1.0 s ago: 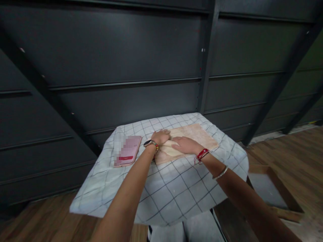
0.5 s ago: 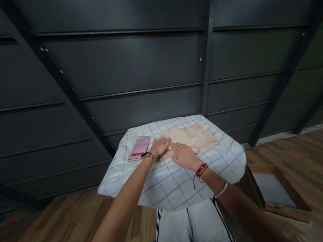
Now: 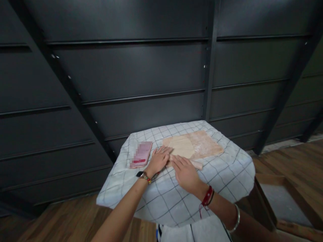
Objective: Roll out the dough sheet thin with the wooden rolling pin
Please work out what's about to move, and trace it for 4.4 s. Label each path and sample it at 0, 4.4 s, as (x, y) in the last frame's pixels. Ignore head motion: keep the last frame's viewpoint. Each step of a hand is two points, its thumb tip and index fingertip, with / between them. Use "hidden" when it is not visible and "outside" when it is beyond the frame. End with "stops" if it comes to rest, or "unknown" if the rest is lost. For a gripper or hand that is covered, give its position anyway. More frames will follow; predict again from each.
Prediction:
wooden rolling pin: (177, 159) (187, 149)
left hand: (168, 154)/(173, 150) (178, 148)/(180, 145)
right hand: (176, 171)/(171, 161) (193, 143)/(191, 140)

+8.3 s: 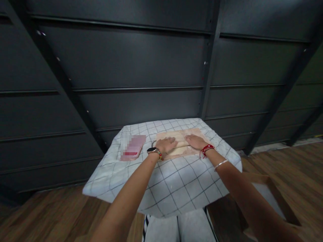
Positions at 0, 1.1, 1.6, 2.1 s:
wooden rolling pin: (182, 145) (177, 139) (176, 140) (179, 144)
left hand: (177, 143)/(175, 142) (170, 127)/(167, 130) (174, 134)/(169, 135) (174, 140)/(173, 143)
right hand: (186, 139)/(184, 140) (181, 134)/(181, 132) unknown

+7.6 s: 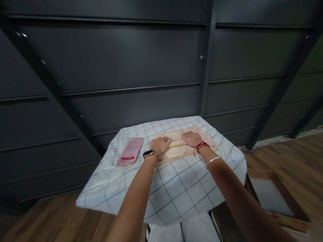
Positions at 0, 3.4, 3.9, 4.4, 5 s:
wooden rolling pin: (177, 143) (177, 147) (178, 151) (177, 154) (172, 142)
right hand: (182, 136)/(183, 137) (182, 141)/(183, 139) (183, 157)/(183, 146) (186, 163)/(182, 150) (190, 144)/(179, 139)

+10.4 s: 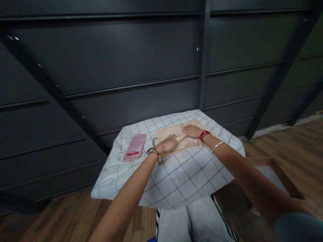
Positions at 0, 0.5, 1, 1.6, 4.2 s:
wooden rolling pin: (180, 138) (185, 140) (188, 141) (182, 138) (181, 138)
right hand: (182, 127)/(184, 131) (187, 132)/(187, 137) (192, 139)/(191, 136) (186, 131)/(187, 132) (183, 134)/(183, 135)

